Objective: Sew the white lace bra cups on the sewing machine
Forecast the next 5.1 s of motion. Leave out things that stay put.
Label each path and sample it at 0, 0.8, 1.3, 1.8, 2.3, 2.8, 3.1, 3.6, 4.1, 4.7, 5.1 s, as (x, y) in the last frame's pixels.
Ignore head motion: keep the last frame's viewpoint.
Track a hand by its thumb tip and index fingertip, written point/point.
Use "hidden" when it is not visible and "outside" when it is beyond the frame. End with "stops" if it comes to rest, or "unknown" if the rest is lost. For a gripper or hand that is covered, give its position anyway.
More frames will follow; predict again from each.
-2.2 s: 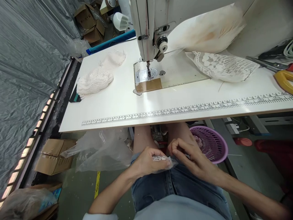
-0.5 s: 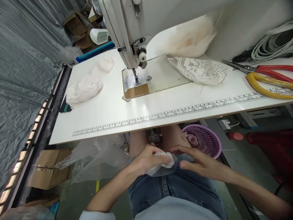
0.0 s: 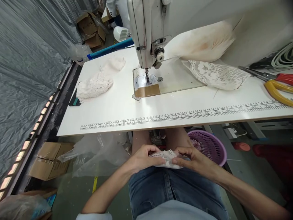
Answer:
white lace bra cup with mesh lining: (166, 159) (166, 165) (167, 165) (167, 165) (166, 165) (165, 163) stops
left hand: (169, 162)/(164, 158) (166, 160)/(163, 159) (169, 161)/(164, 161) (171, 161)/(166, 162) (168, 161)/(165, 162) (167, 161)/(164, 161) (165, 160)/(164, 161) (168, 164)/(164, 162) (168, 164)/(164, 161) (168, 163)/(164, 160) (164, 158)/(161, 160)
right hand: (172, 160)/(175, 164) (169, 166)/(173, 170) (171, 170)/(173, 169) (169, 164)/(175, 169) (168, 166)/(171, 170) (166, 162)/(172, 167) (166, 160)/(170, 164) (166, 160)/(166, 161) (168, 160)/(170, 164) (167, 159)/(168, 159) (166, 159)/(167, 157)

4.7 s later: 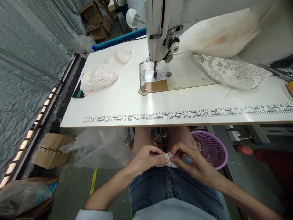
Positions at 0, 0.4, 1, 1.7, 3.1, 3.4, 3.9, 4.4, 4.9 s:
white lace bra cup with mesh lining: (168, 161) (167, 159) (148, 107) (148, 101) (142, 73) (142, 74) (139, 72) (148, 76) (160, 103)
left hand: (172, 161)/(167, 158) (168, 155)/(165, 158) (160, 83)/(157, 85) (161, 82)/(156, 81) (149, 79)/(153, 83) (149, 82)/(150, 87) (148, 76)/(148, 84) (151, 67)/(151, 70) (168, 94)/(154, 99)
right hand: (172, 157)/(173, 157) (170, 157)/(172, 155) (182, 98)/(173, 92) (175, 86)/(162, 88) (166, 88)/(157, 83) (165, 86)/(158, 82) (164, 92)/(157, 82) (168, 88)/(162, 87) (235, 84)/(234, 81)

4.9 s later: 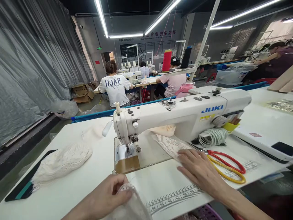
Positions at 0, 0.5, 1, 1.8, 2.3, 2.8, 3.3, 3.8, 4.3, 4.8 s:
white lace bra cup with mesh lining: (130, 207) outside outside outside outside hidden outside outside outside outside
white floral lace bra cup: (173, 146) (173, 146) (173, 146) (173, 146) (158, 179) outside outside outside outside outside
left hand: (136, 194)/(126, 197) (207, 219)/outside (228, 204)/(219, 202) (208, 181)/(204, 167) (153, 188)/(150, 187) outside outside outside outside outside
right hand: (180, 165)/(178, 161) outside (238, 202)/(230, 212) outside unknown

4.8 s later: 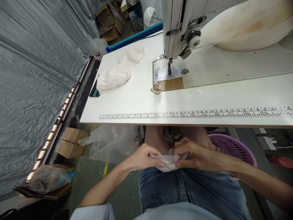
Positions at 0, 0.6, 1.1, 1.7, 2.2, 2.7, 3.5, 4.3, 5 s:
white lace bra cup with mesh lining: (168, 162) (164, 163) (169, 166) (166, 163) (165, 164) (161, 165) (146, 157) (164, 160) (167, 164)
white floral lace bra cup: (168, 166) (165, 167) (168, 170) (166, 167) (164, 168) (161, 170) (145, 161) (162, 162) (165, 167)
left hand: (168, 167)/(167, 165) (160, 166)/(159, 164) (165, 171)/(165, 168) (166, 176)/(165, 168) (160, 168)/(160, 167) (156, 169)/(154, 169) (152, 142)/(148, 146) (157, 160)/(157, 162) (160, 170)/(162, 169)
right hand: (174, 166)/(176, 167) (174, 168)/(175, 166) (177, 170)/(177, 171) (174, 168)/(178, 171) (185, 171)/(183, 167) (177, 167)/(175, 158) (147, 172)/(144, 154) (165, 150)/(167, 158) (171, 165)/(171, 166)

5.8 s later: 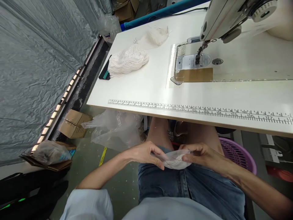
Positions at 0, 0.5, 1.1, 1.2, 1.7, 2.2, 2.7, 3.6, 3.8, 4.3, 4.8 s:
white lace bra cup with mesh lining: (174, 160) (173, 161) (172, 161) (172, 161) (173, 161) (171, 162) (171, 162) (170, 163) (171, 163) (178, 166) (180, 165)
white floral lace bra cup: (174, 163) (173, 163) (172, 163) (172, 163) (173, 162) (171, 164) (172, 163) (171, 164) (172, 163) (178, 166) (180, 166)
left hand: (167, 169)/(172, 162) (168, 169)/(171, 162) (169, 167)/(169, 164) (168, 166)/(168, 164) (172, 166)/(170, 163) (169, 171)/(170, 165) (171, 166)/(166, 164) (172, 168)/(168, 165) (177, 170)/(173, 162) (186, 171)/(177, 166) (186, 171)/(177, 166)
right hand: (181, 157)/(179, 161) (179, 162)/(177, 163) (178, 163)/(177, 165) (178, 162)/(178, 166) (174, 163)/(179, 167) (175, 165)/(177, 168) (176, 163)/(179, 166) (175, 163)/(176, 168) (174, 161)/(177, 168) (181, 165)/(184, 170) (185, 161)/(188, 167)

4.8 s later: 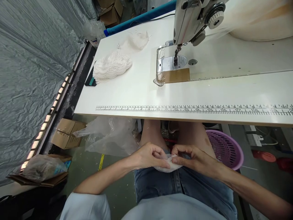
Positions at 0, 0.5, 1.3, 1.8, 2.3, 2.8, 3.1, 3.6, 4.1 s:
white lace bra cup with mesh lining: (168, 164) (168, 163) (168, 165) (167, 166) (167, 165) (167, 162) (165, 161) (168, 163) (175, 163)
white floral lace bra cup: (168, 165) (168, 165) (168, 166) (167, 167) (167, 166) (167, 163) (165, 163) (168, 164) (175, 164)
left hand: (174, 169)/(167, 165) (167, 169)/(165, 166) (168, 169)/(166, 168) (164, 168)/(165, 168) (163, 174)/(167, 167) (167, 165)/(167, 163) (164, 166)/(163, 165) (176, 165)/(172, 163) (183, 166)/(177, 163)
right hand: (171, 159)/(177, 164) (172, 165)/(173, 164) (170, 167)/(173, 169) (173, 164)/(173, 167) (172, 164)/(175, 168) (169, 162)/(171, 165) (169, 161)/(173, 166) (168, 158)/(172, 164) (178, 161)/(185, 166)

